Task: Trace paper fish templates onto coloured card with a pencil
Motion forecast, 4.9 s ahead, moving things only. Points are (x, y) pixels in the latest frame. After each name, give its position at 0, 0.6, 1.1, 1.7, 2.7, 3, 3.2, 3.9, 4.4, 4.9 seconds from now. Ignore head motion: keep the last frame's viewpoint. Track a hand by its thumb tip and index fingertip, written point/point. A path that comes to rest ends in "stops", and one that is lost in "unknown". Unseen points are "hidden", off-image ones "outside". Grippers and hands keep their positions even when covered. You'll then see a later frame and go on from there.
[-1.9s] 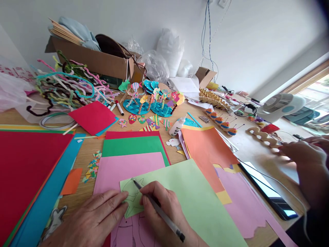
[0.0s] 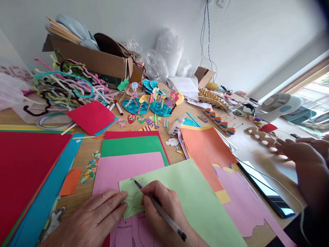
grey pen with black tip: (159, 209) (160, 208) (166, 207) (166, 214) (164, 218) (165, 218) (167, 217) (169, 215) (165, 220) (166, 220)
left hand: (104, 213)/(129, 206) (104, 216)/(128, 206) (101, 215)/(128, 206) (101, 218)/(131, 206) (100, 219)/(131, 208) (101, 216)/(131, 206) (101, 218)/(131, 207) (101, 215)/(132, 206) (101, 220)/(131, 208) (102, 221)/(130, 208)
right hand: (148, 199)/(142, 198) (149, 197)/(143, 195) (151, 198)/(147, 197) (149, 206)/(144, 208) (149, 208)/(143, 213) (150, 209)/(143, 212) (151, 207)/(145, 210) (154, 206)/(148, 208) (149, 210)/(143, 214) (151, 210)/(144, 214)

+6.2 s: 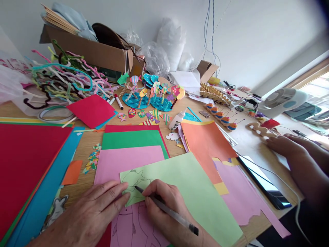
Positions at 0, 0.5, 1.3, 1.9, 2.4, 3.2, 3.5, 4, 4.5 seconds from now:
grey pen with black tip: (166, 209) (166, 208) (168, 207) (167, 206) (167, 207) (176, 203) (162, 197) (155, 196) (155, 197)
right hand: (152, 199)/(145, 200) (152, 199)/(147, 202) (153, 195)/(147, 198) (152, 195)/(147, 198) (153, 195)/(148, 198) (156, 191)/(154, 192) (145, 193)/(143, 193) (141, 190)/(136, 190) (141, 191)/(135, 189)

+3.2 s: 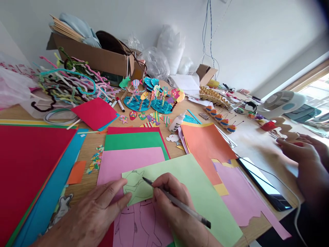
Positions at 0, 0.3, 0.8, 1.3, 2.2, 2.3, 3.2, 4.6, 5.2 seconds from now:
grey pen with black tip: (176, 202) (162, 196) (156, 195) (156, 196) (161, 201) (161, 200) (156, 197) (161, 200) (161, 201)
left hand: (102, 209)/(129, 196) (106, 208)/(132, 195) (104, 204)/(132, 194) (105, 207)/(133, 194) (108, 210)/(131, 195) (108, 209)/(131, 194) (106, 211)/(132, 195) (109, 214)/(132, 196) (107, 212)/(131, 196)
right hand: (157, 191)/(155, 192) (146, 192)/(144, 192) (142, 189)/(138, 189) (143, 190)/(137, 189) (148, 196)/(143, 197) (148, 196)/(143, 197) (143, 191)/(138, 192) (148, 196)/(143, 197) (148, 197)/(144, 198)

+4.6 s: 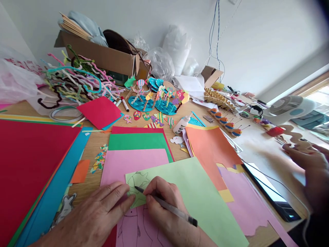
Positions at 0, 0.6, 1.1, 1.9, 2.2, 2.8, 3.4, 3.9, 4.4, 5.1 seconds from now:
left hand: (112, 215)/(136, 199) (110, 214)/(134, 198) (109, 208)/(135, 197) (112, 209)/(136, 197) (112, 212)/(134, 197) (107, 208)/(135, 197) (111, 212)/(135, 197) (117, 212)/(135, 198) (111, 208)/(134, 197) (108, 210)/(135, 197)

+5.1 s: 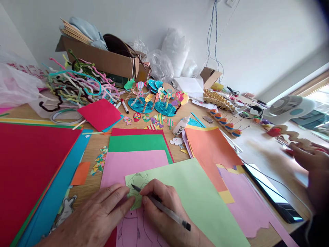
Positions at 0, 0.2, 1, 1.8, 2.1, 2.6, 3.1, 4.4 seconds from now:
grey pen with black tip: (160, 206) (160, 206) (160, 205) (171, 202) (204, 221) outside outside (260, 242)
light green card with fish outlines: (197, 202) (197, 202) (197, 202) (197, 202) (197, 202) (197, 202) (197, 202) (199, 224)
left hand: (108, 212)/(134, 199) (112, 212)/(136, 199) (112, 214)/(134, 199) (106, 212)/(135, 200) (105, 201)/(135, 193) (111, 188)/(131, 179) (135, 175)/(140, 167) (156, 167)/(155, 162)
right hand: (147, 199)/(142, 201) (147, 198)/(141, 201) (147, 198)/(141, 201) (153, 193)/(150, 194) (180, 194)/(176, 197) (229, 246)/(214, 235) (235, 234)/(229, 222) (242, 230)/(242, 211)

